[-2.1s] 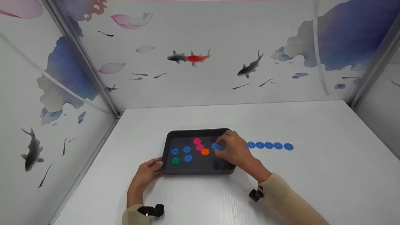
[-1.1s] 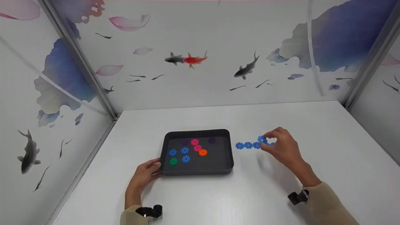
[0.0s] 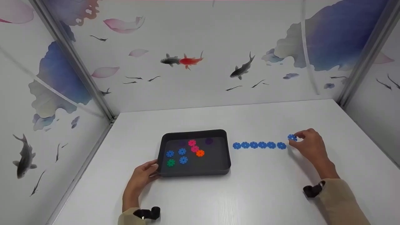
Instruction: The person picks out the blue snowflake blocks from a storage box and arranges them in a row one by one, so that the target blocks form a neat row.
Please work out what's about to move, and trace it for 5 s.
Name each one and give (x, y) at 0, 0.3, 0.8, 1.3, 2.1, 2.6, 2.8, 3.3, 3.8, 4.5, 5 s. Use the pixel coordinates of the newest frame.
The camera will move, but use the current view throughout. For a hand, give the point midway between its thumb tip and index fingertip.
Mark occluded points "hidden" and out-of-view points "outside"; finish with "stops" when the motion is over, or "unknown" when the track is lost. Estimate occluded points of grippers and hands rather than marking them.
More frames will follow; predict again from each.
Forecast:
blue snowflake block: (292, 137) (292, 144) stops
right hand: (294, 140) (293, 145) (293, 148) (294, 146) (294, 147) (293, 145) (290, 140) (258, 134) (220, 134) (199, 141) (191, 153)

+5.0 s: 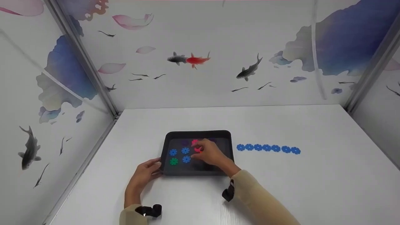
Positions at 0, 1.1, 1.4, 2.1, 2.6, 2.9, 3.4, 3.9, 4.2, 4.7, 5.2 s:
blue snowflake block: (186, 159) (186, 159) (186, 160) (186, 160) (189, 157) (196, 150) (212, 143) (229, 142) (242, 138) (275, 135) (294, 137)
right hand: (195, 152) (188, 159) (189, 159) (190, 162) (193, 159) (200, 152) (214, 145) (231, 143) (244, 139) (276, 136) (295, 138)

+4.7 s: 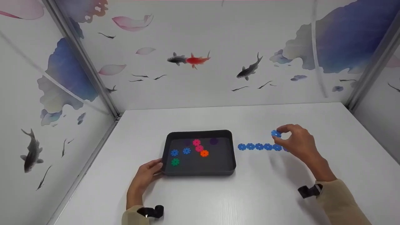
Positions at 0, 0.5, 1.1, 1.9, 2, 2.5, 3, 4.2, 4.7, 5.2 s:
blue snowflake block: (276, 134) (295, 136) (307, 145) (307, 148) stops
right hand: (278, 135) (296, 137) (307, 145) (308, 149) (308, 150) (307, 149) (298, 134) (251, 146) (233, 147) (216, 145)

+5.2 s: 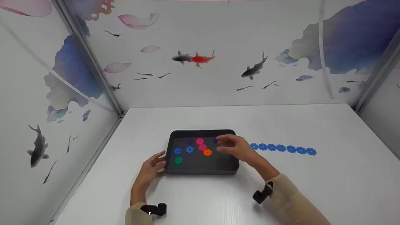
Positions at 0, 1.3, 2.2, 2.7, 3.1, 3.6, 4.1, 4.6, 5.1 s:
right hand: (219, 144) (194, 149) (193, 149) (193, 150) (191, 150) (191, 151) (191, 151) (191, 150) (194, 148)

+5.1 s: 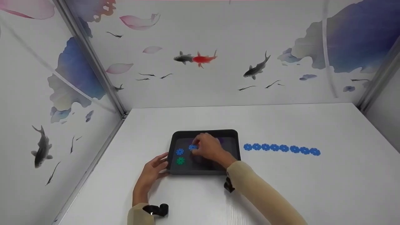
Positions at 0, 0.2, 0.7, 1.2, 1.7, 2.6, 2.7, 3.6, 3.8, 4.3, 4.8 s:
blue snowflake block: (193, 148) (193, 148) (201, 143) (219, 140) (236, 137) (283, 129) (288, 129) (324, 140) (324, 145) (325, 151) (326, 152)
right hand: (196, 149) (198, 149) (204, 144) (221, 142) (238, 139) (285, 131) (290, 130) (325, 142) (325, 146) (326, 151) (327, 153)

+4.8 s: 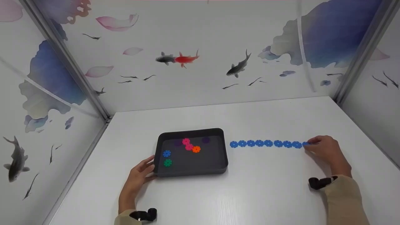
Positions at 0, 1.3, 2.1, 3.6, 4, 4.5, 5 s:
right hand: (307, 145) (283, 129) (251, 136) (197, 149) (187, 150) (177, 149) (174, 149)

